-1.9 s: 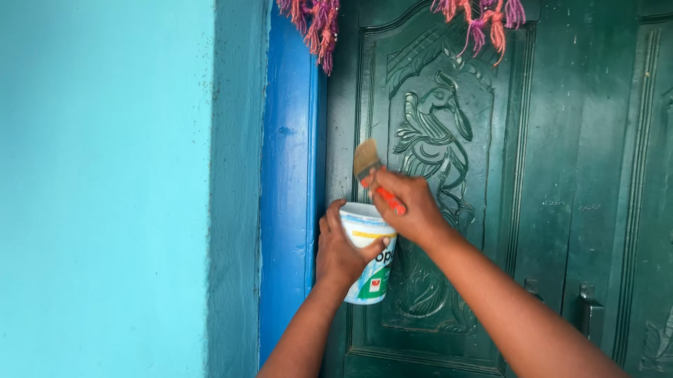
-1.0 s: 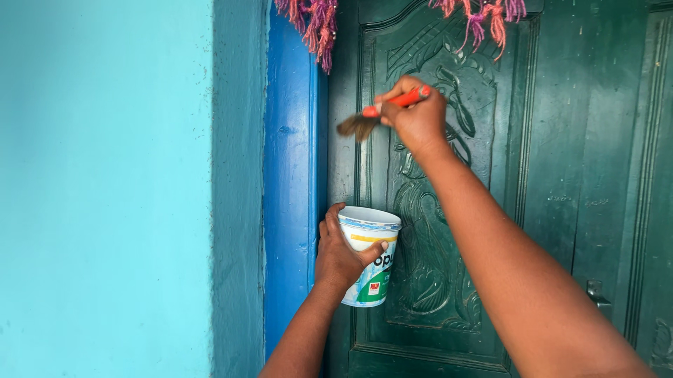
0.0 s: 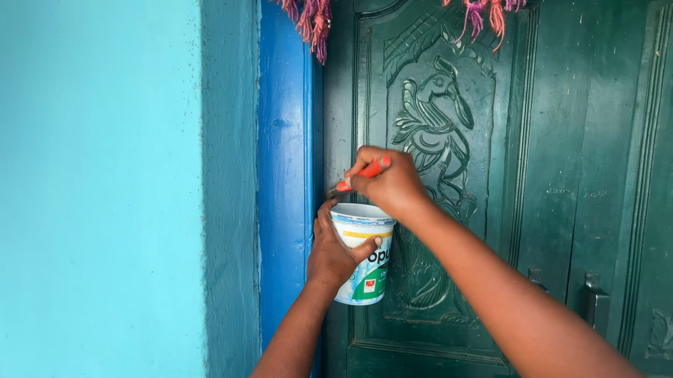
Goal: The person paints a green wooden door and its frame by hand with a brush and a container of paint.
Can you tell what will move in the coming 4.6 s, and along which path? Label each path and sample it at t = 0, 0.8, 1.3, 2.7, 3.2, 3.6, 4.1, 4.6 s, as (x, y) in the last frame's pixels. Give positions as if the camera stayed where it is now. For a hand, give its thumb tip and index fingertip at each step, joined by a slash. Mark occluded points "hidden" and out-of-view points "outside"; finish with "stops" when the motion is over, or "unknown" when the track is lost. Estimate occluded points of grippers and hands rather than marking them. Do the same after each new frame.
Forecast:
paintbrush with red-orange handle: (354, 180) (354, 120) (353, 222) (388, 242) (370, 224) (366, 268) (381, 229) (400, 173)
white plastic paint container: (362, 255) (362, 257) (361, 279) (359, 317) stops
left hand: (380, 242)/(332, 199) (382, 245)/(332, 202) (378, 270)/(330, 224) (379, 316)/(321, 266) (379, 316)/(320, 267) (378, 311)/(320, 268) (378, 319)/(321, 268) (379, 321)/(322, 270)
right hand: (354, 178)/(354, 177) (353, 124)/(352, 125) (355, 229)/(351, 224) (395, 240)/(399, 237) (372, 257)/(360, 242) (360, 296)/(356, 270) (383, 224)/(388, 230) (392, 182)/(399, 175)

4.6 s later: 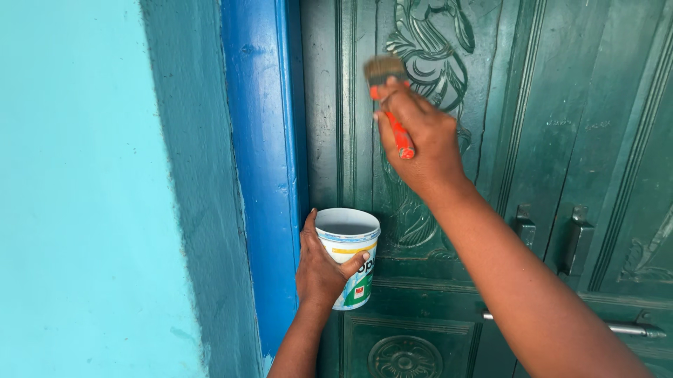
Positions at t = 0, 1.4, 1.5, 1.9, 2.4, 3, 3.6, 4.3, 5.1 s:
paintbrush with red-orange handle: (389, 101) (434, 48) (435, 56) (410, 194) (415, 217) (440, 166) (455, 176) (459, 169) (482, 157)
white plastic paint container: (348, 258) (349, 260) (347, 258) (347, 260) (374, 258) (390, 262) (389, 268) (392, 275) (439, 287)
left hand: (369, 257)/(310, 211) (368, 257)/(311, 211) (367, 256)/(311, 211) (365, 258)/(310, 218) (392, 257)/(338, 208) (406, 260)/(351, 213) (407, 270)/(354, 220) (409, 276)/(355, 230) (454, 290)/(404, 239)
right hand: (380, 112)/(388, 103) (444, 34)/(438, 37) (442, 63)/(431, 61) (405, 211)/(405, 202) (418, 225)/(422, 221) (439, 173)/(444, 171) (458, 177)/(456, 178) (457, 186)/(457, 166) (483, 147)/(480, 151)

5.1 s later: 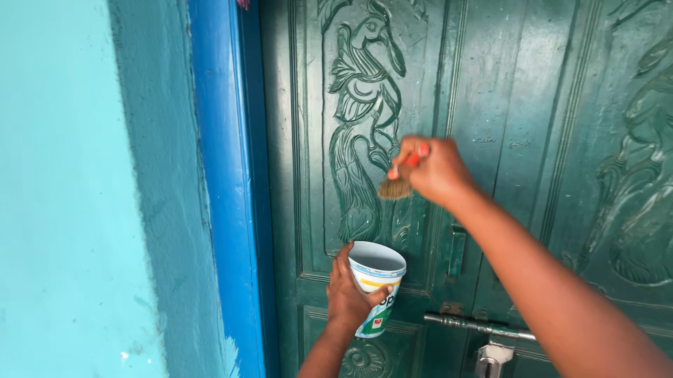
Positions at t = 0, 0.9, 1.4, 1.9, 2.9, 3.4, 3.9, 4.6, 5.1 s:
paintbrush with red-orange handle: (402, 171) (390, 183) (397, 243) (436, 150) (423, 260) (439, 294) (446, 204) (413, 272) (394, 231)
white plastic paint container: (375, 288) (370, 290) (373, 291) (373, 291) (374, 292) (389, 306) (388, 308) (383, 310) (341, 294)
left hand: (390, 292)/(349, 242) (388, 293)/(346, 245) (390, 296)/(347, 247) (390, 295)/(347, 249) (394, 301)/(349, 253) (409, 323)/(371, 265) (407, 328)/(366, 269) (403, 328)/(362, 270) (362, 304)/(305, 259)
right hand: (403, 163)/(399, 165) (382, 203)/(385, 183) (394, 254)/(398, 249) (442, 151)/(438, 150) (423, 272)/(426, 264) (441, 299)/(443, 291) (448, 212)/(451, 207) (415, 288)/(419, 284) (397, 247)/(399, 237)

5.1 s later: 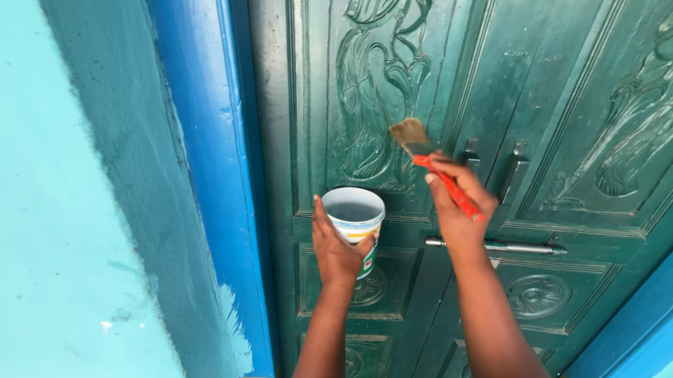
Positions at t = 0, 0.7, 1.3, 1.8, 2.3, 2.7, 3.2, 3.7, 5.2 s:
paintbrush with red-orange handle: (428, 162) (407, 215) (408, 130) (366, 146) (360, 191) (354, 132) (341, 103) (337, 187) (292, 158)
white plastic paint container: (354, 230) (351, 232) (347, 228) (347, 226) (346, 229) (346, 228) (340, 231) (325, 238) (309, 248)
left hand: (376, 237)/(313, 198) (372, 241)/(315, 194) (369, 241)/(317, 190) (369, 240)/(318, 190) (369, 241)/(318, 190) (367, 242)/(317, 190) (362, 242)/(312, 191) (350, 250)/(297, 204) (330, 261)/(282, 213)
right hand: (431, 179)/(436, 168) (409, 220)/(409, 208) (411, 135)/(413, 131) (371, 158)/(369, 153) (363, 191)/(361, 188) (355, 130)/(356, 127) (345, 120)/(341, 117) (338, 199)/(338, 194) (291, 171)/(292, 170)

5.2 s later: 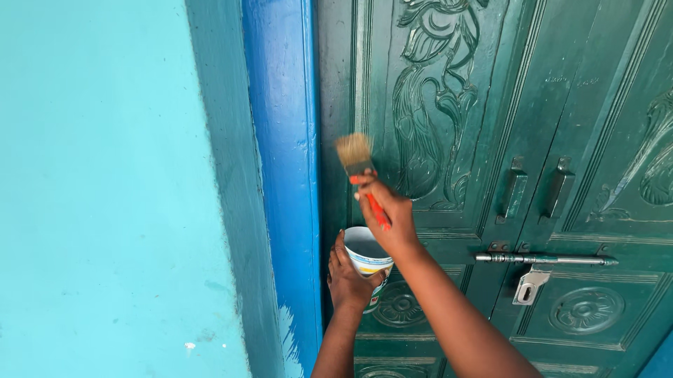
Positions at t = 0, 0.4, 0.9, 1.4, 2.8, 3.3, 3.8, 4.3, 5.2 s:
paintbrush with red-orange handle: (362, 180) (359, 234) (351, 189) (346, 259) (384, 242) (477, 247) (491, 252) (490, 257) (390, 238)
white plastic paint container: (367, 266) (357, 270) (358, 286) (351, 290) (369, 289) (411, 294) (423, 302) (429, 304) (400, 296)
left hand: (387, 277)/(339, 232) (382, 279)/(332, 239) (376, 295)/(322, 256) (366, 294)/(322, 263) (387, 303)/(339, 267) (428, 312)/(378, 272) (440, 322)/(389, 279) (447, 323)/(396, 281) (416, 312)/(368, 271)
right hand: (361, 192)/(362, 191) (358, 246)/(356, 236) (350, 204)/(349, 193) (341, 271)/(341, 259) (388, 251)/(389, 244) (481, 257)/(483, 248) (489, 261)/(491, 250) (481, 266)/(483, 252) (396, 236)/(396, 229)

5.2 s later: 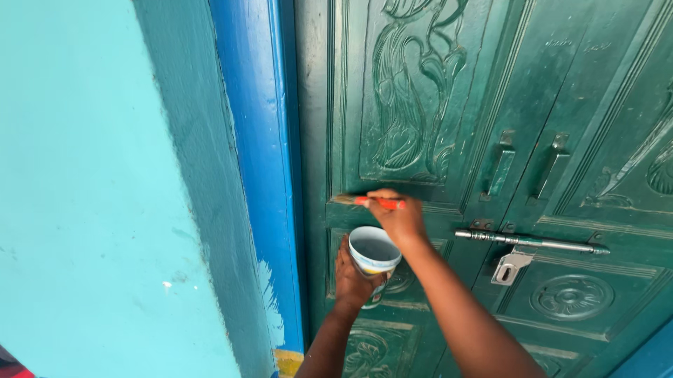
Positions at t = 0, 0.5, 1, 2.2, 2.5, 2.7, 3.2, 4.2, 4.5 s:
paintbrush with red-orange handle: (363, 202) (453, 200) (430, 198) (431, 218) (471, 230) (440, 246) (339, 252) (476, 237) (440, 259)
white plastic paint container: (373, 259) (377, 259) (372, 265) (370, 280) (378, 288) (378, 291) (376, 283) (402, 284) (405, 288)
left hand: (387, 276)/(344, 233) (391, 276)/(349, 231) (385, 282)/(346, 236) (384, 299)/(343, 257) (392, 309)/(352, 265) (393, 311)/(353, 267) (370, 309)/(350, 274) (414, 309)/(375, 259) (417, 312)/(380, 263)
right hand: (368, 200)/(370, 194) (460, 198)/(462, 193) (419, 201)/(431, 199) (436, 226)/(441, 219) (475, 238)/(482, 231) (436, 260)/(443, 246) (334, 278)/(334, 267) (469, 267)/(463, 252) (439, 301)/(427, 282)

